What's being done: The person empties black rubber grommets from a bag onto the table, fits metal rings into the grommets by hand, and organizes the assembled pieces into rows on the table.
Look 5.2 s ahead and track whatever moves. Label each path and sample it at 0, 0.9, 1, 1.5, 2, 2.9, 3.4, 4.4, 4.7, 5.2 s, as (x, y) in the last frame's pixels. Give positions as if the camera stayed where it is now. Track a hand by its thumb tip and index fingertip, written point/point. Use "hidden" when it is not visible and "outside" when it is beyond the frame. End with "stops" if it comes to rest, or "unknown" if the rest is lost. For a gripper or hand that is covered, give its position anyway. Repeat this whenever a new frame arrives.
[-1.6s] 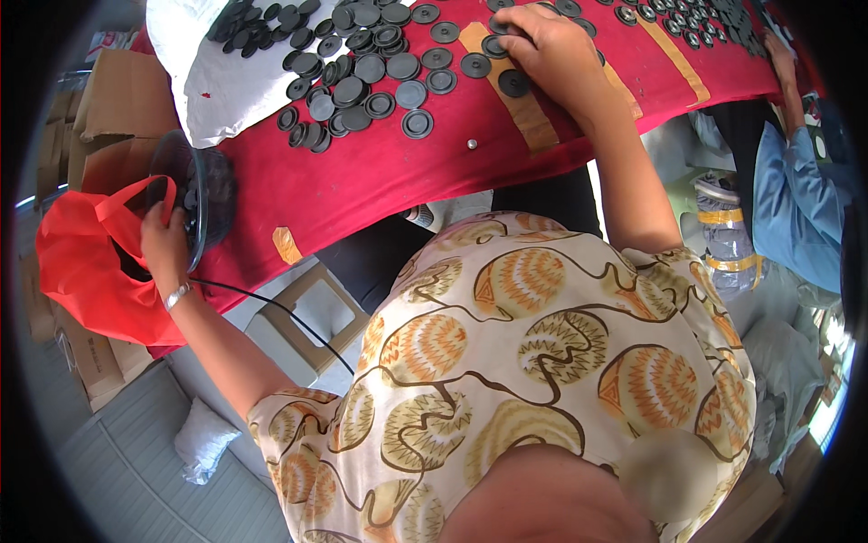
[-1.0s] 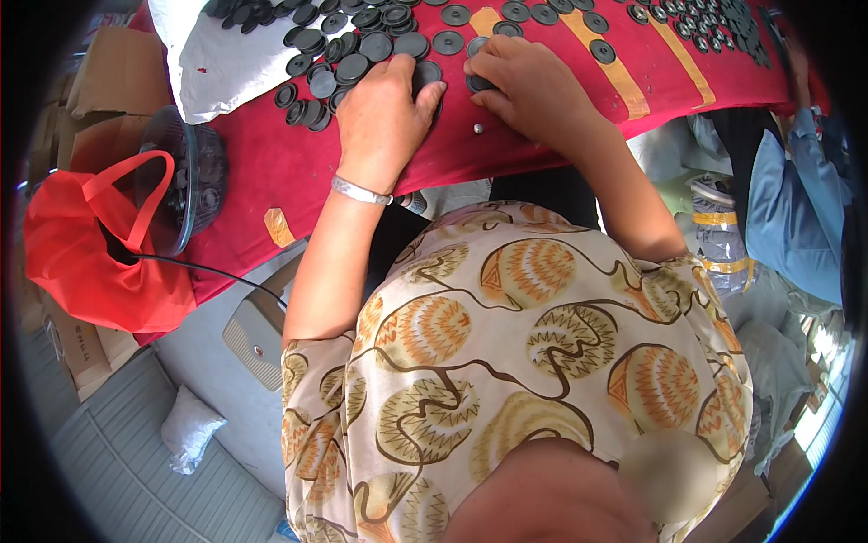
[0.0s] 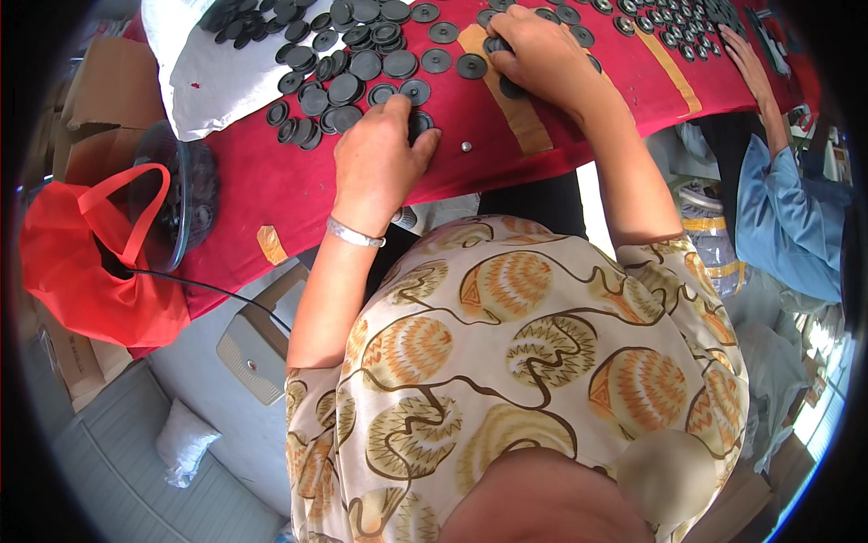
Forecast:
bunch of black rubber grommets: (418, 126) (208, 183) (194, 183) hidden hidden hidden hidden hidden hidden hidden
bunch of black rubber grommets: hidden hidden hidden (352, 85) (386, 63) (393, 74) (372, 55) (356, 89) (381, 93) (116, 256)
left hand: (429, 129)/(404, 114) (186, 159)/(202, 142) (165, 167)/(178, 150) (335, 89)/(335, 84) (382, 72)/(386, 49) (385, 74)/(388, 46) (362, 42)/(371, 36) (340, 60)/(360, 53) (360, 57)/(384, 55) (114, 239)/(113, 240)
right hand: (502, 47)/(502, 39) (428, 66)/(414, 43) (435, 64)/(421, 41) (459, 58)/(447, 41) (449, 36)/(436, 21) (432, 76)/(418, 55) (419, 42)/(410, 10) (431, 66)/(418, 39) (407, 66)/(394, 39) (389, 18)/outside

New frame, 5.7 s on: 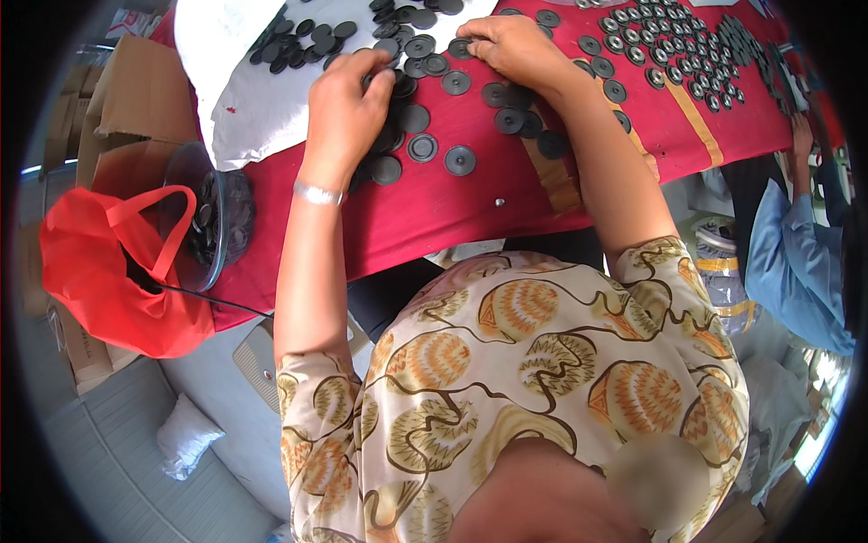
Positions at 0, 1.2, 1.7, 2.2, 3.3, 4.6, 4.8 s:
bunch of black rubber grommets: hidden (395, 84) (379, 90) (381, 90) (374, 147) hidden hidden
left hand: (383, 73)/(384, 56) (361, 61)/(381, 72) (384, 92)/(382, 76) (379, 68)/(381, 72) (388, 112)/(403, 119) (193, 217)/(176, 215) (272, 163)/(256, 153)
right hand: (473, 45)/(460, 30) (411, 56)/(413, 46) (432, 77)/(428, 65) (454, 82)/(446, 57) (458, 88)/(453, 73) (432, 115)/(417, 93) (444, 114)/(432, 92)

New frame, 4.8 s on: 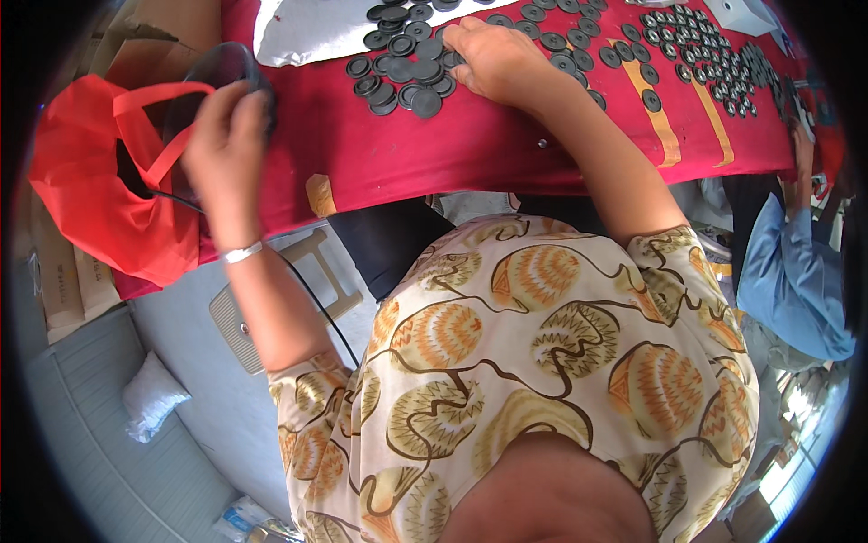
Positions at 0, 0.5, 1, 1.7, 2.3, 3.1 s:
bunch of black rubber grommets: hidden (417, 73) (398, 75) (422, 113) (436, 120) (417, 111)
left hand: (267, 95)/(251, 85) (426, 82)/(405, 60) (390, 39)/(400, 39) (426, 125)/(412, 108) (443, 135)/(424, 113) (427, 136)/(396, 123)
right hand: (460, 69)/(451, 46) (473, 80)/(470, 59) (463, 53)/(462, 32) (487, 80)/(477, 59) (480, 101)/(474, 79) (426, 113)/(411, 87)

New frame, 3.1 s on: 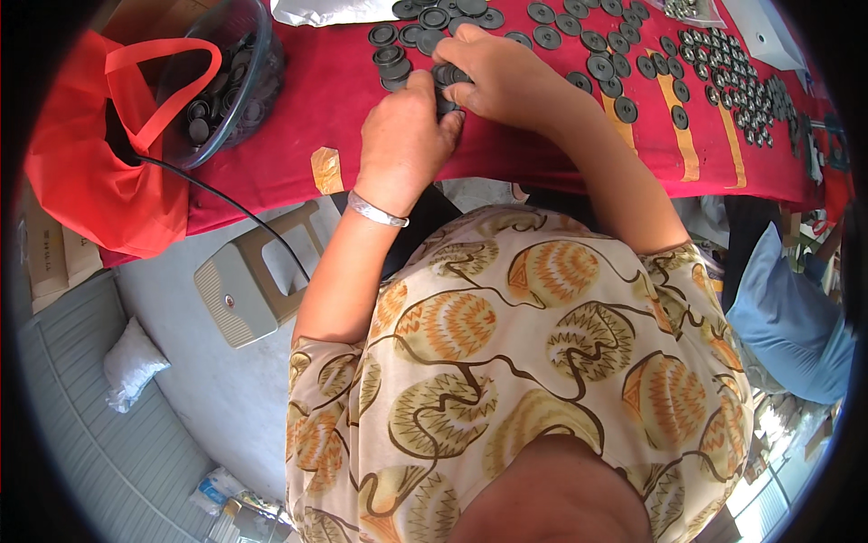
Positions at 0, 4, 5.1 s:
left hand: (454, 114)/(423, 95) (79, 323)/(68, 323) (384, 48)/(430, 54)

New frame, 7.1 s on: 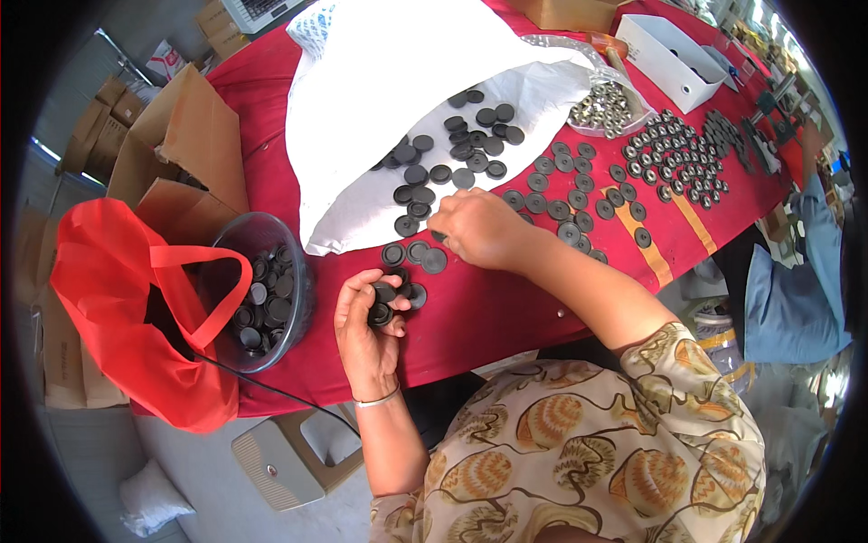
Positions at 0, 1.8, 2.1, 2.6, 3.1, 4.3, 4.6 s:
bunch of black rubber grommets: hidden (396, 281) (389, 285) (357, 293) (370, 294) (353, 305) hidden
left hand: (361, 282)/(375, 274) (291, 299)/(280, 292) (401, 291)/(381, 265) (357, 295)/(356, 278) (365, 297)/(374, 282) (323, 274)/(355, 274) (220, 286)/(219, 286)
right hand: (446, 241)/(435, 228) (415, 263)/(403, 254) (447, 272)/(442, 261) (403, 299)/(408, 292) (410, 263)/(402, 256) (420, 195)/(407, 176) (431, 220)/(401, 215)

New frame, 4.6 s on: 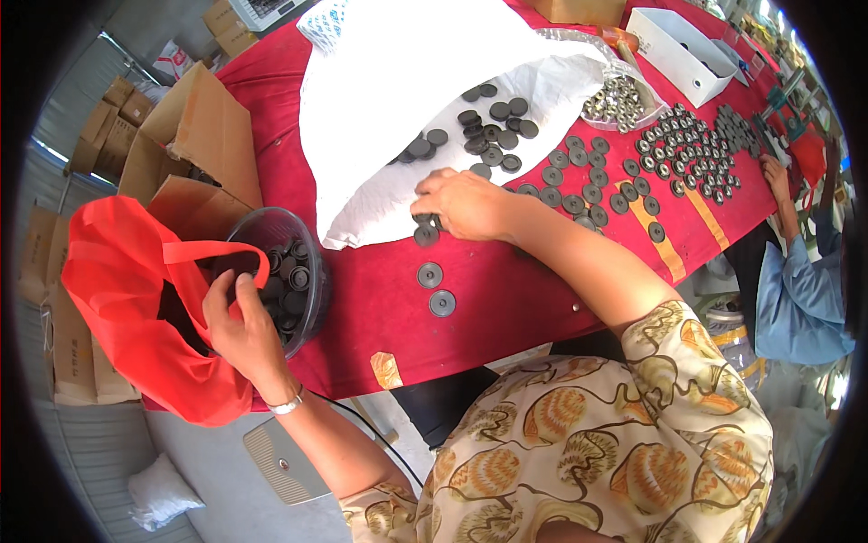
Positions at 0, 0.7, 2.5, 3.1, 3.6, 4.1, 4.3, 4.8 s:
bunch of black rubber grommets: hidden (436, 249) (430, 261) (466, 288) hidden hidden hidden hidden
bunch of black rubber grommets: hidden hidden hidden hidden (467, 208) (430, 234) (435, 216) (438, 226)
left hand: (237, 277)/(235, 278) (445, 252)/(431, 240) (436, 257)/(422, 250) (452, 252)/(476, 255) (244, 282)/(235, 275) (411, 178)/(440, 186) (421, 172)/(436, 176) (428, 180)/(447, 185)
right hand: (448, 213)/(419, 208) (463, 236)/(457, 224) (481, 274)/(470, 245) (480, 268)/(467, 254) (472, 224)/(475, 214) (461, 200)/(453, 179) (481, 186)/(480, 175) (469, 173)/(462, 173)

